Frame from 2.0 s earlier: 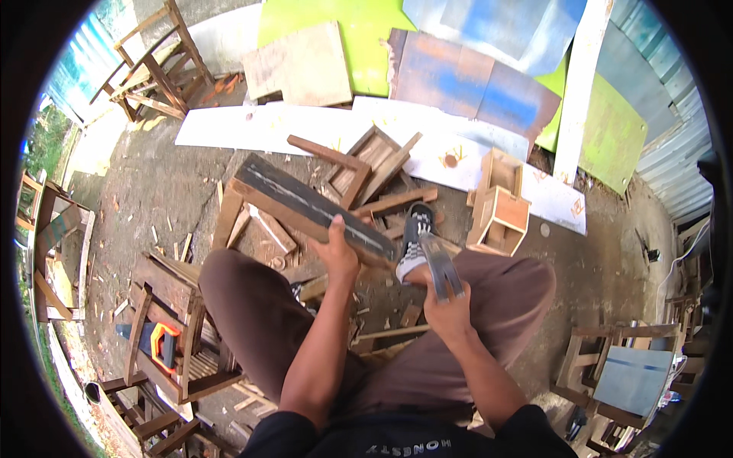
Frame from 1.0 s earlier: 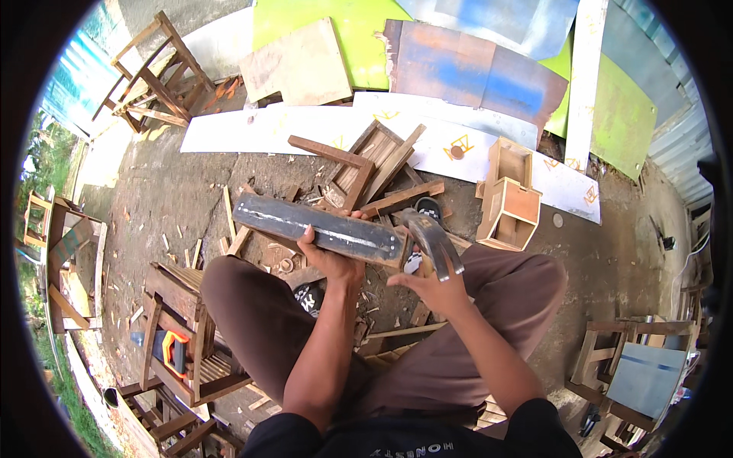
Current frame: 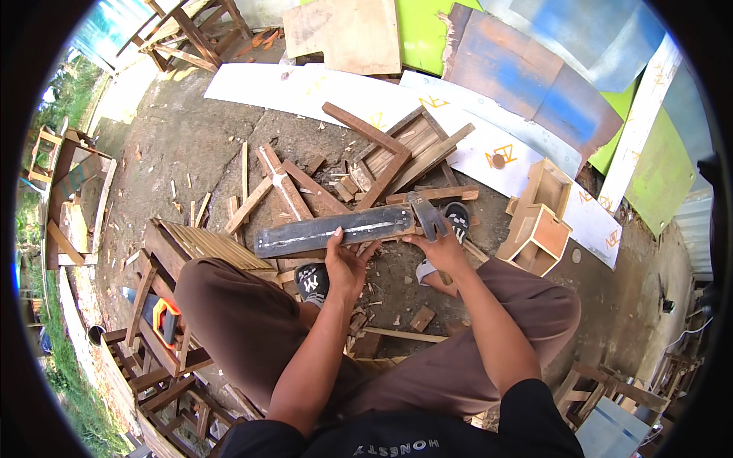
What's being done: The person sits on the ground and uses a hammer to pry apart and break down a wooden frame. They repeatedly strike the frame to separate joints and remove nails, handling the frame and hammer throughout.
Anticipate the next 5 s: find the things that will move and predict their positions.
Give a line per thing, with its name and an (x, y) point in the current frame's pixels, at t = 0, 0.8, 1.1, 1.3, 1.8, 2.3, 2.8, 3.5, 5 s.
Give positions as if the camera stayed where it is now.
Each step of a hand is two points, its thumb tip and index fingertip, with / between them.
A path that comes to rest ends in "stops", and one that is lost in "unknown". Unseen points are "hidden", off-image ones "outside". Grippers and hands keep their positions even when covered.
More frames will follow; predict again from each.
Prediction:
claw hammer with wooden handle: (431, 232) (470, 249) (460, 258) (461, 241) (459, 233) (440, 243) (543, 297) (452, 255) (498, 248)
left hand: (340, 228)/(350, 219) (367, 210)/(354, 215) (360, 207)/(353, 220) (361, 207)/(354, 221) (362, 207)/(355, 223) (362, 208)/(355, 226) (363, 208)/(356, 224) (359, 204)/(351, 221) (369, 202)/(353, 220)
right hand: (403, 238)/(419, 211) (450, 245)/(450, 246) (451, 267)/(453, 259) (449, 250)/(457, 243) (444, 241)/(455, 221) (441, 252)/(448, 236) (484, 284)/(471, 256) (420, 256)/(440, 230) (488, 250)/(476, 246)

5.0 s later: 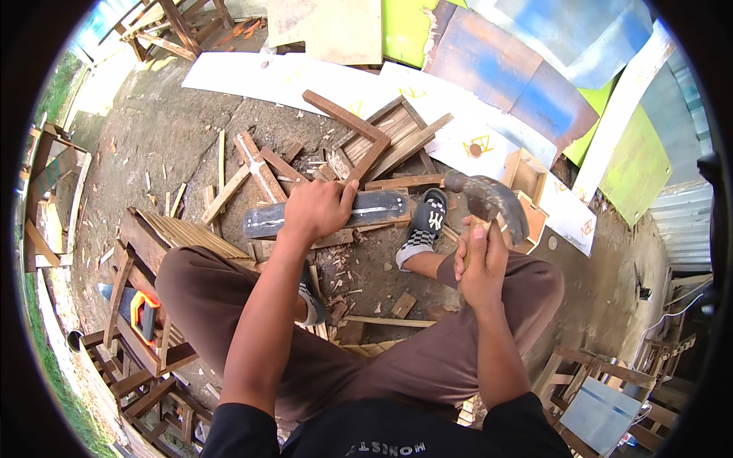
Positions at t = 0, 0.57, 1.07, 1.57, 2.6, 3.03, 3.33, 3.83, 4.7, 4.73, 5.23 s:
wooden frame with black top: (326, 214) (341, 199) (343, 201) (344, 204) (340, 204) (307, 179) (214, 140) (191, 160) (205, 164) (205, 163) (237, 122)
claw hammer with wooden handle: (483, 226) (470, 250) (515, 218) (503, 164) (464, 217) (517, 171) (482, 140) (424, 142) (354, 178) (355, 190) (355, 190)
left hand: (353, 184)/(335, 203) (373, 167)/(349, 191) (372, 172)/(349, 193) (373, 174)/(352, 195) (378, 178)/(350, 191) (334, 191)/(320, 151) (239, 107)/(208, 101) (171, 124)/(172, 134) (174, 138)/(186, 146) (172, 138)/(186, 146) (195, 109)/(217, 118)
right hand: (475, 227)/(461, 225) (459, 254)/(453, 252) (509, 225)/(486, 208) (494, 171)/(477, 177) (454, 192)/(447, 217) (524, 142)/(499, 153) (488, 116)/(470, 120) (416, 104)/(415, 121) (342, 149)/(353, 142) (324, 127)/(341, 118) (277, 133)/(279, 78)

